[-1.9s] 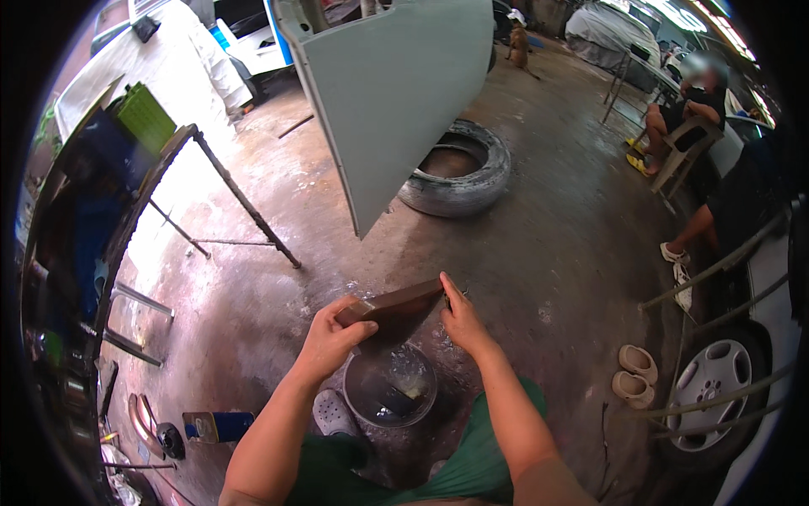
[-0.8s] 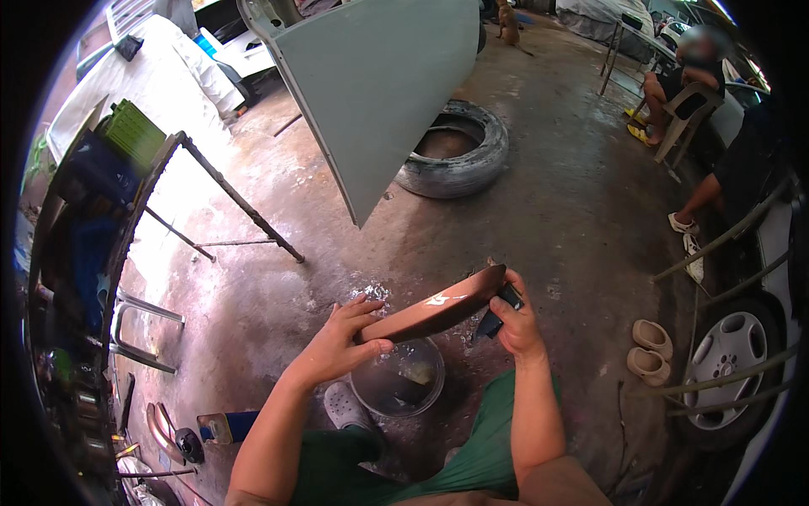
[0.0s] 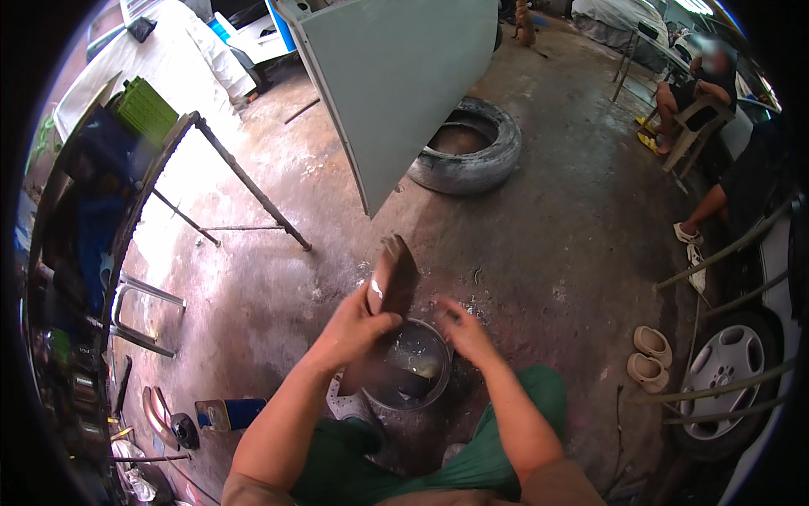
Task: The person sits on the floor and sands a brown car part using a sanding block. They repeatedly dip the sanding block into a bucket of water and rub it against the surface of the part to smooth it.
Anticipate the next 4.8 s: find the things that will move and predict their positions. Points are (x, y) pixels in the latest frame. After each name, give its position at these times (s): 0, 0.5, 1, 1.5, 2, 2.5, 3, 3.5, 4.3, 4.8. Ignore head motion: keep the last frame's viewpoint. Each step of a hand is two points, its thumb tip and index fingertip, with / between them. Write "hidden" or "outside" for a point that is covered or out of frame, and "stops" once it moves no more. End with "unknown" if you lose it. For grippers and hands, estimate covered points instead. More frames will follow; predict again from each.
brown car part: (387, 297) (387, 290) (407, 319) (403, 330) (401, 319) (404, 318) (404, 313) (407, 319) (417, 314) (414, 310)
dark sanding block: (450, 316) (409, 339) (433, 313) (420, 325) (421, 307) (411, 329) (408, 336) (427, 309) (440, 292) (438, 295)
left hand: (398, 321)/(398, 286) (389, 319)/(393, 289) (400, 345)/(406, 314) (394, 346)/(401, 328) (392, 340)/(400, 319) (396, 338)/(404, 325) (397, 338)/(404, 323) (402, 339)/(408, 316) (407, 343)/(409, 312) (408, 343)/(410, 311)
right hand: (431, 326)/(437, 302) (406, 351)/(404, 336) (443, 324)/(431, 298) (428, 332)/(412, 307) (427, 323)/(411, 296) (425, 329)/(406, 305) (429, 331)/(410, 309) (428, 326)/(418, 292) (437, 310)/(436, 273) (444, 311)/(438, 275)

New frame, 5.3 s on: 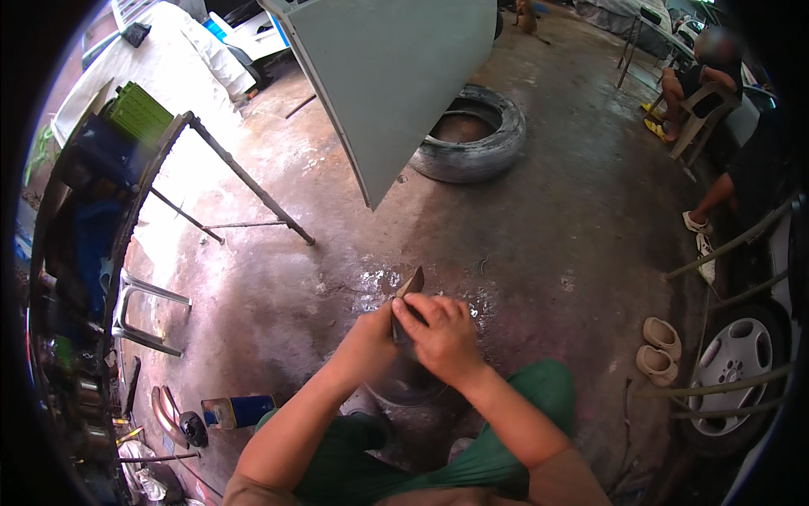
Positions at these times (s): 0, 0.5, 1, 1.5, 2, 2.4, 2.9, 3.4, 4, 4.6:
brown car part: (406, 295) (402, 303) (417, 310) (395, 315) (397, 323) (400, 311) (397, 297) (399, 308) (406, 309) (403, 302)
dark sanding block: (408, 319) (409, 327) (451, 283) (431, 309) (423, 325) (442, 305) (422, 319) (446, 298) (456, 292) (453, 293)
left hand: (402, 332)/(404, 315) (393, 336)/(399, 318) (404, 345)/(406, 314) (413, 328)/(412, 315) (417, 339)/(406, 343) (405, 329)/(407, 318) (403, 330)/(401, 309) (403, 333)/(399, 316) (401, 334)/(405, 314) (403, 328)/(404, 302)
right hand: (424, 324)/(403, 297) (424, 326)/(399, 307) (446, 302)/(436, 270) (428, 330)/(414, 295) (433, 335)/(405, 304) (445, 322)/(425, 285) (443, 326)/(423, 286) (450, 317)/(433, 277) (454, 316)/(439, 275) (446, 315)/(433, 277)

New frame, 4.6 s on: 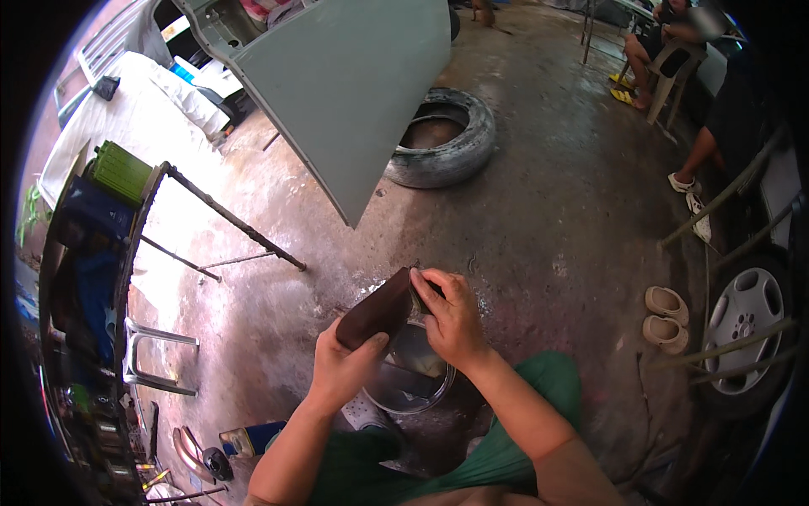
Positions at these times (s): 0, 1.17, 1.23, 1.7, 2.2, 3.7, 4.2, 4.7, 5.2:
brown car part: (377, 314) (380, 337) (376, 334) (383, 309) (402, 318) (387, 312) (379, 328) (382, 330) (393, 313)
dark sanding block: (423, 297) (407, 312) (398, 329) (447, 283) (473, 286) (414, 287) (397, 323) (401, 333) (397, 344)
left hand: (380, 339)/(379, 314) (392, 341)/(391, 318) (390, 343)/(390, 318) (366, 330)/(358, 294) (304, 335)/(355, 313) (376, 354)/(374, 304) (384, 357)/(386, 309) (386, 357)/(390, 321) (390, 351)/(393, 322)
right hand: (422, 320)/(400, 285) (412, 328)/(385, 303) (413, 334)/(385, 308) (431, 298)/(429, 271) (453, 300)/(446, 265) (426, 307)/(406, 279) (417, 325)/(388, 302) (414, 340)/(391, 326) (413, 352)/(384, 337)

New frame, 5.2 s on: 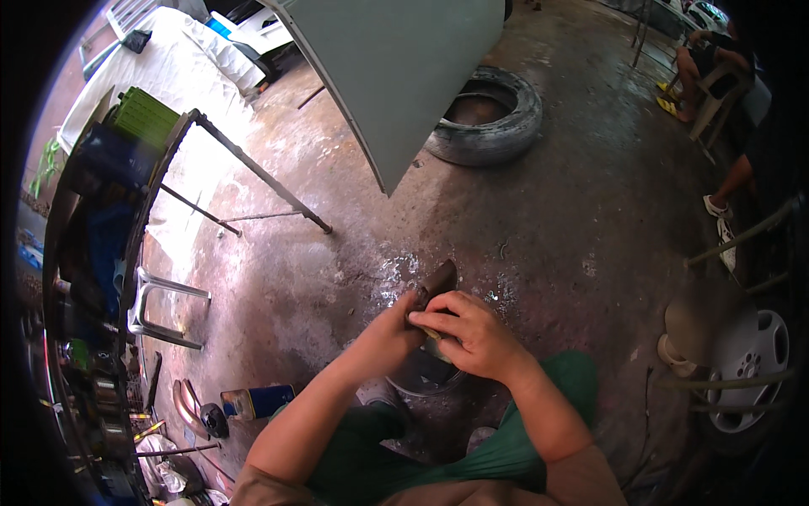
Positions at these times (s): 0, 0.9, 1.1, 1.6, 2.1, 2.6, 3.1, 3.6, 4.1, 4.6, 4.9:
brown car part: (430, 291) (424, 294) (415, 303) (436, 302) (433, 286) (427, 296) (432, 286) (433, 294) (434, 294) (419, 300) (419, 293)
dark sanding block: (432, 326) (452, 290) (427, 305) (460, 276) (417, 308) (456, 281) (461, 278) (471, 272) (485, 264) (448, 283) (434, 298)
left hand: (421, 332)/(427, 301) (425, 331)/(431, 287) (414, 327)/(414, 288) (440, 319)/(443, 301) (423, 321)/(433, 306) (420, 321)/(430, 297) (417, 336)/(428, 309) (413, 344)/(424, 320) (416, 340)/(420, 307) (409, 332)/(410, 294) (414, 331)/(415, 293)
right hand: (447, 337)/(421, 317) (452, 314)/(433, 283) (437, 322)/(421, 288) (455, 304)/(449, 267) (437, 312)/(426, 280) (458, 299)/(448, 266) (477, 289)/(464, 251) (483, 285)/(467, 248) (480, 284)/(473, 243) (469, 294)/(455, 255) (464, 302)/(447, 265)

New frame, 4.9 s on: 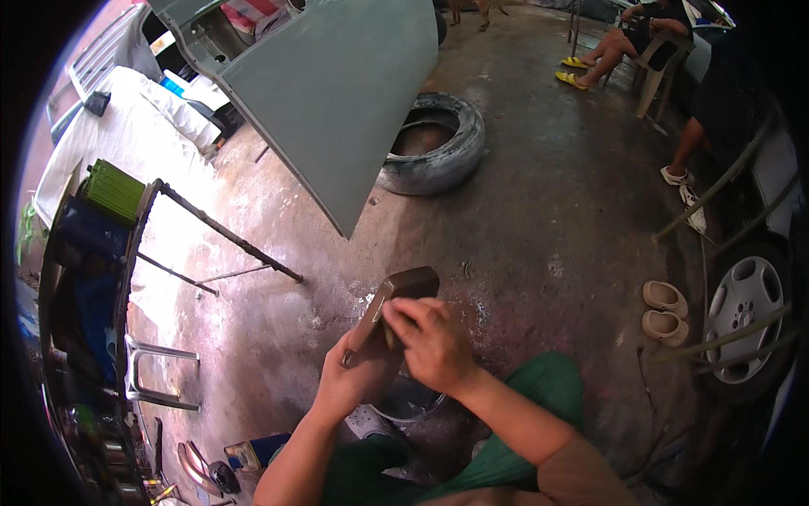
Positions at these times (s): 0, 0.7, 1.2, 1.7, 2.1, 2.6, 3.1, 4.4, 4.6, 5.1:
brown car part: (379, 326) (380, 336) (364, 292) (380, 302) (365, 303) (349, 293) (338, 292) (378, 314) (338, 286) (353, 283)
left hand: (381, 361)/(377, 327) (380, 357)/(378, 323) (348, 316)/(359, 292) (377, 320)/(380, 312) (360, 325)/(370, 325) (326, 325)/(337, 313) (347, 325)/(352, 306) (334, 325)/(339, 278) (294, 303)/(303, 269) (328, 321)/(325, 291)
right hand: (424, 328)/(399, 297) (410, 328)/(386, 305) (367, 351)/(363, 306) (387, 276)/(374, 234) (379, 293)/(382, 250) (356, 357)/(379, 302) (369, 379)/(375, 320) (375, 326)/(392, 274) (350, 395)/(357, 330) (370, 352)/(381, 298)

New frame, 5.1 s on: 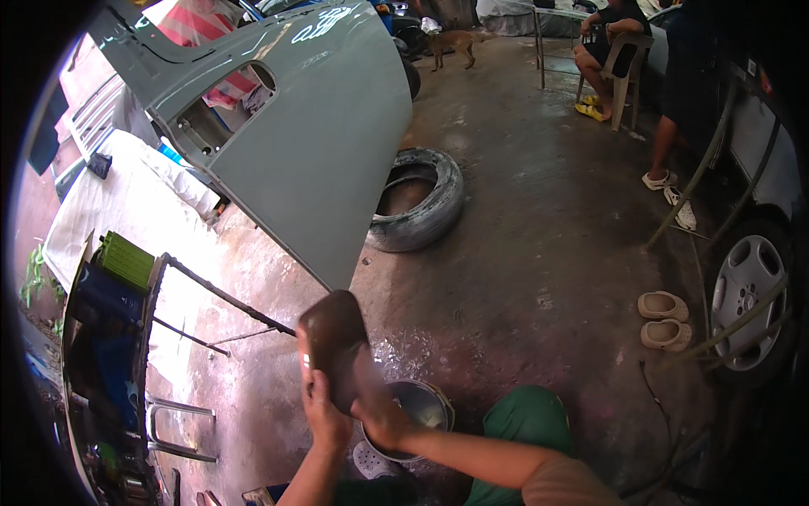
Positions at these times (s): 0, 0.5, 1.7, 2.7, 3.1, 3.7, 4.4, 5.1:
brown car part: (335, 344) (377, 358) (439, 322) (388, 361) (329, 368) (335, 413) (384, 392) (379, 388)
dark sanding block: hidden hidden hidden hidden (392, 345) (406, 423) (415, 436) (425, 416)
left hand: (316, 377)/(314, 353) (349, 392)/(350, 373) (401, 369)/(393, 358) (385, 366)/(382, 345) (314, 401)/(301, 384) (316, 430)/(295, 420) (345, 403)/(344, 390) (345, 393)/(346, 382)
right hand: (354, 401)/(361, 355) (411, 316)/(395, 317) (440, 295)/(466, 282) (394, 361)/(389, 339) (393, 351)/(397, 339) (411, 428)/(407, 430) (412, 442)/(416, 436) (418, 429)/(424, 419)

